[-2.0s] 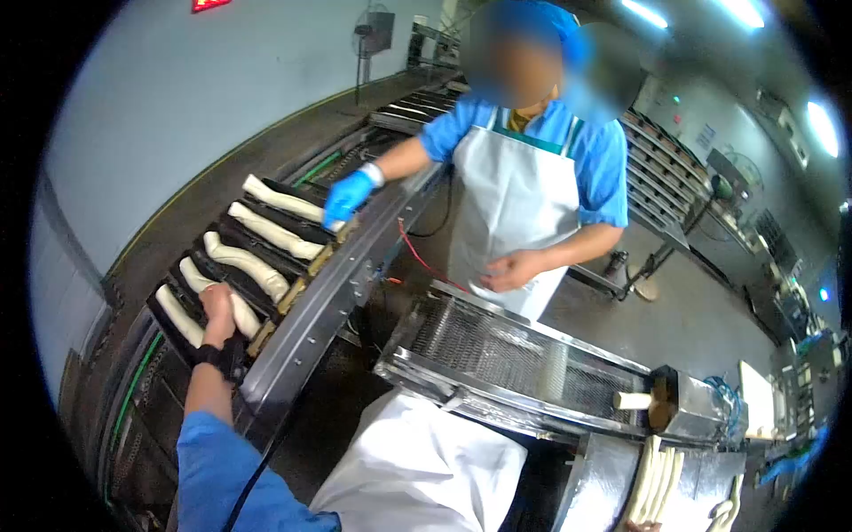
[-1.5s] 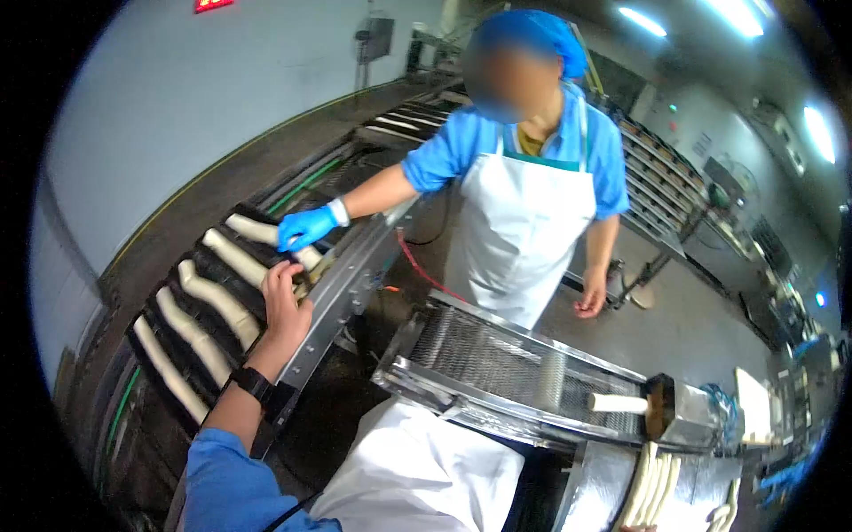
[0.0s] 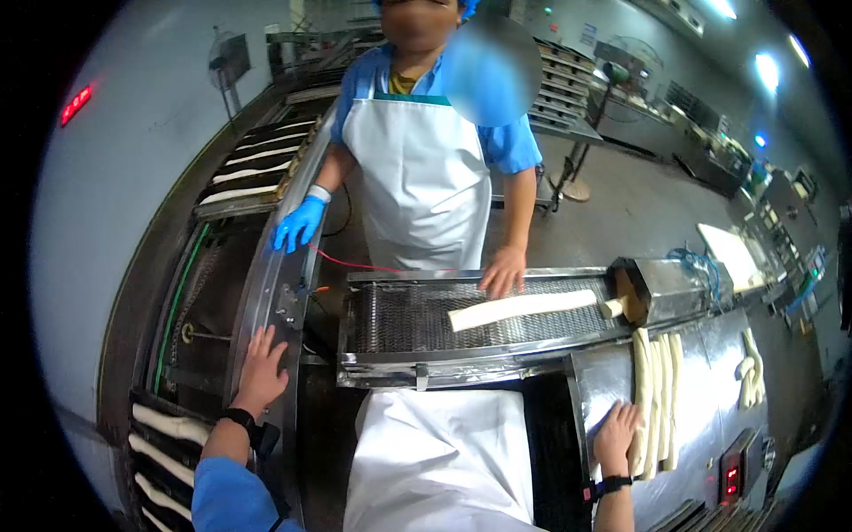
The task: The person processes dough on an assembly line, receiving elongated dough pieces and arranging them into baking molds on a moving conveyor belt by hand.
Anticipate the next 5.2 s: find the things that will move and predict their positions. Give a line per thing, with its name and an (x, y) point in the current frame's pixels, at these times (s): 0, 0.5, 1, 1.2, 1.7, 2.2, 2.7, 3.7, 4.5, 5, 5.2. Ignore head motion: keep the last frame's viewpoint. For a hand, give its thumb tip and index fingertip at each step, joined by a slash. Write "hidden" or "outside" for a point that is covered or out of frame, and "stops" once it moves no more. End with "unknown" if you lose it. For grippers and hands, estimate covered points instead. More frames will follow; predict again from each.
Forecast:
long white dough roll: (612, 307) (612, 307) (612, 307) (612, 307) (589, 272) (577, 281) (640, 379) (648, 386) stops
left hand: (278, 374)/(280, 350) (272, 367)/(272, 345) (270, 360)/(271, 337) (276, 355)/(275, 333) (289, 349)/(286, 329) (280, 349)/(278, 330) (283, 351)/(282, 330) (273, 346)/(272, 327) (268, 342)/(268, 321) (296, 370)/(293, 347) (316, 401)/(311, 376)
right hand: (612, 423)/(623, 400) (601, 385)/(616, 363) (599, 386)/(617, 360) (600, 386)/(617, 358) (541, 318)/(541, 299) (569, 332)/(580, 320) (642, 449)/(661, 444) (630, 449)/(660, 439) (635, 454)/(648, 452) (649, 439)/(676, 427) (666, 443)/(689, 429)

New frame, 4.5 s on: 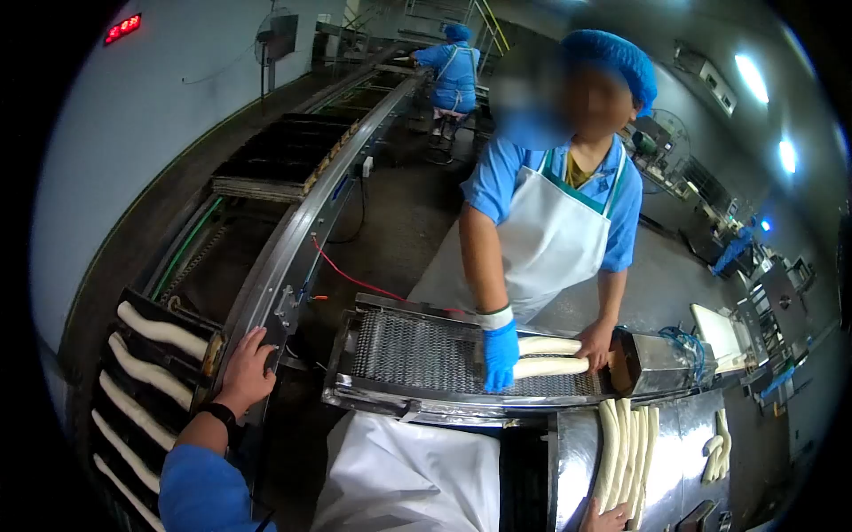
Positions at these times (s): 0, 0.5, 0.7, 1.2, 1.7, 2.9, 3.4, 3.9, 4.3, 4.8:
long white dough roll: (610, 452) (610, 452) (610, 452) (610, 452) (666, 468) (260, 415) (266, 471) (283, 476) (210, 513) (175, 486)
long white dough roll: (623, 452) (623, 452) (623, 452) (623, 452) (696, 469) (164, 511) outside outside stops
left hand: (268, 372)/(269, 350) (296, 408)/(295, 385) (315, 443)/(312, 419) (375, 524)/(370, 501) outside (250, 479)/(216, 460) (225, 510)/(164, 490) (279, 474)/(248, 457) (166, 508)/(114, 448) (215, 497)/(181, 475)
right hand: (597, 514)/(610, 513) (613, 506)/(639, 498) (627, 510)/(651, 500) (648, 512)/(664, 502) (674, 479)/(670, 473) (609, 466)/(595, 456) (596, 484)/(585, 477) (601, 484)/(591, 477) (591, 483)/(581, 474) (579, 474)/(569, 466)

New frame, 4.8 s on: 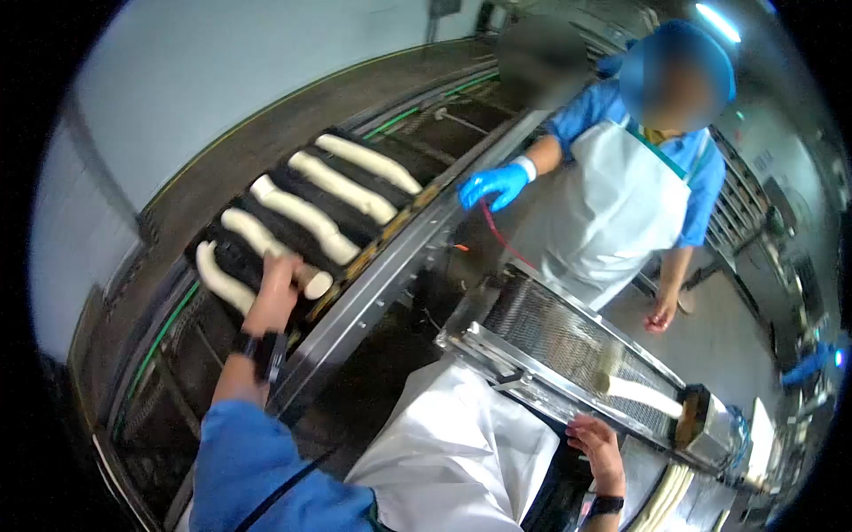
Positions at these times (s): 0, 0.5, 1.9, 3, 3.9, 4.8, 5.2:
long white dough roll: (644, 395) (610, 358) (633, 474) stops
long white dough roll: hidden hidden hidden (652, 326) (652, 326) (628, 393) (633, 445)
left hand: (300, 268)/(284, 247) (286, 264)/(271, 246) (390, 240)/(402, 223) (388, 239)/(400, 223) (391, 241)/(403, 226) (391, 236)/(401, 221) (424, 212)/(431, 191)
right hand: (581, 431)/(576, 421) (566, 336)/(575, 323) (573, 438)/(601, 439) (591, 399)/(618, 410) (592, 392)/(603, 385) (617, 441)/(624, 439) (604, 434)/(626, 428)

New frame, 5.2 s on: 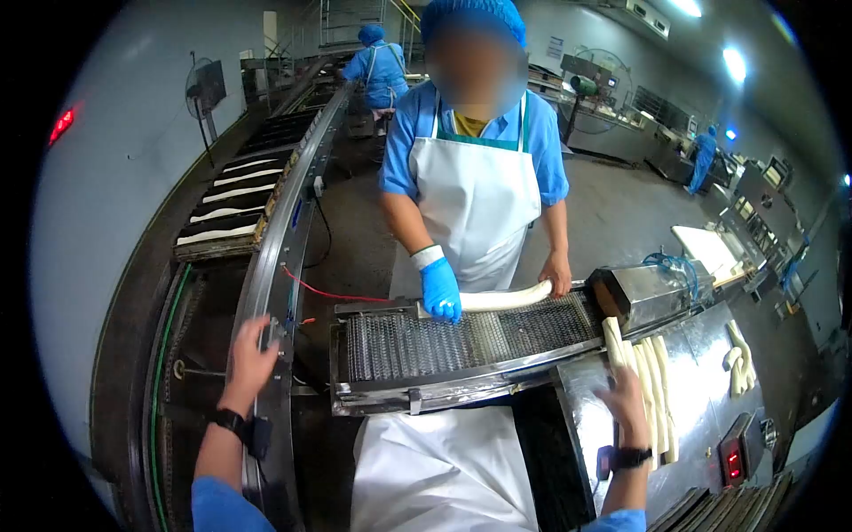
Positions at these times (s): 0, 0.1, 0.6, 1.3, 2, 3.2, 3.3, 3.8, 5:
long white dough roll: (635, 376) (635, 376) (635, 376) (635, 376) (635, 376) (635, 376) (635, 376) (643, 386) (185, 372)
long white dough roll: (618, 362) (618, 362) (618, 362) (618, 362) (618, 362) (618, 362) (618, 362) (623, 385) (156, 379)
left hand: (273, 345)/(264, 319) (276, 299)/(260, 269) (365, 304)/(334, 265) (408, 327)/(345, 274) (206, 224)/(175, 208) (411, 266)/(383, 204) (415, 320)/(406, 272) (292, 348)/(278, 317) (221, 391)/(185, 382)
right hand: (595, 393)/(609, 372) (568, 359)/(578, 325) (609, 328)/(613, 282) (545, 361)/(539, 297) (702, 267)/(715, 228) (632, 441)/(648, 425) (630, 446)/(647, 432) (623, 447)/(640, 431) (337, 309)/(315, 281)

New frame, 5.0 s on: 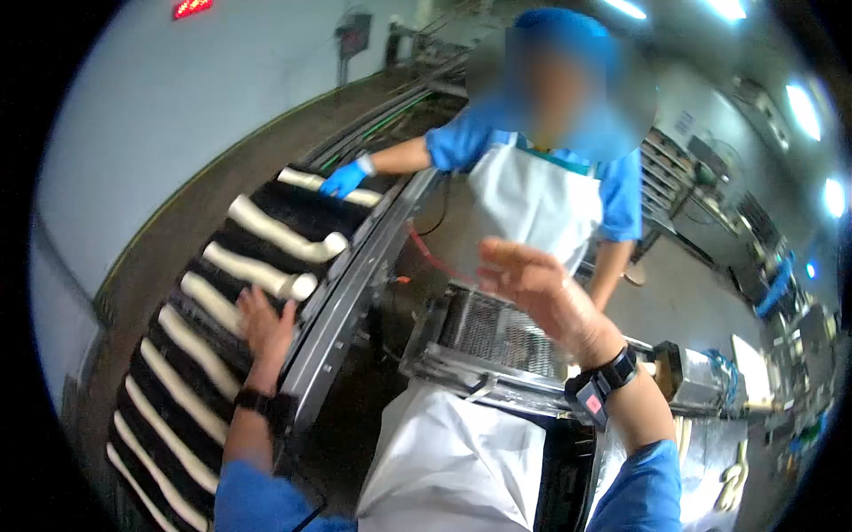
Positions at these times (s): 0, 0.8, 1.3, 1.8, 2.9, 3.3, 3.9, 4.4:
long white dough roll: (258, 273) (236, 307) (234, 292) (234, 292) (234, 292) (234, 292) hidden hidden
long white dough roll: (285, 237) (285, 237) (280, 261) (310, 246) (258, 313) (247, 355) hidden hidden
left hand: (289, 307)/(253, 282) (266, 308)/(238, 294) (310, 287)/(275, 268) (333, 286)/(303, 270) (243, 300)/(223, 289) (214, 325)/(225, 320) (289, 155)/(274, 79) (418, 240)/(384, 192)
right hand: (515, 276)/(486, 244) (840, 267)/(804, 186) (713, 394)/(701, 364) (630, 403)/(624, 381) unknown

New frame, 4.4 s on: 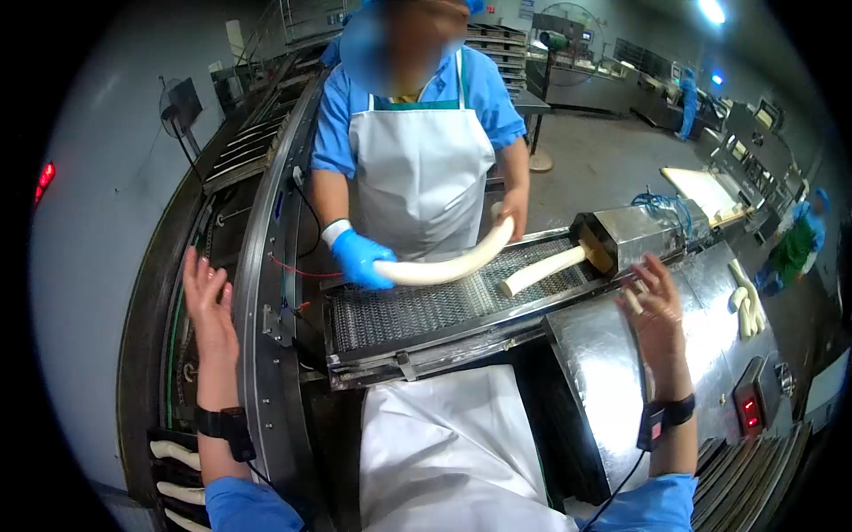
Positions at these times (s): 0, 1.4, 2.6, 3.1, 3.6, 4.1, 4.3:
long white dough roll: (545, 270) (476, 262) (590, 322) (633, 335) (629, 348) stops
left hand: (215, 269)/(189, 248) (266, 369)/(258, 346) (264, 368)/(259, 345) (253, 367)/(249, 345) (265, 363)/(255, 342) stops
right hand: (642, 296)/(646, 254) (486, 297)/(489, 286) (585, 330)/(601, 310) (621, 330)/(650, 314) (618, 363)/(644, 343) (622, 373)/(648, 346) (626, 400)/(651, 367)

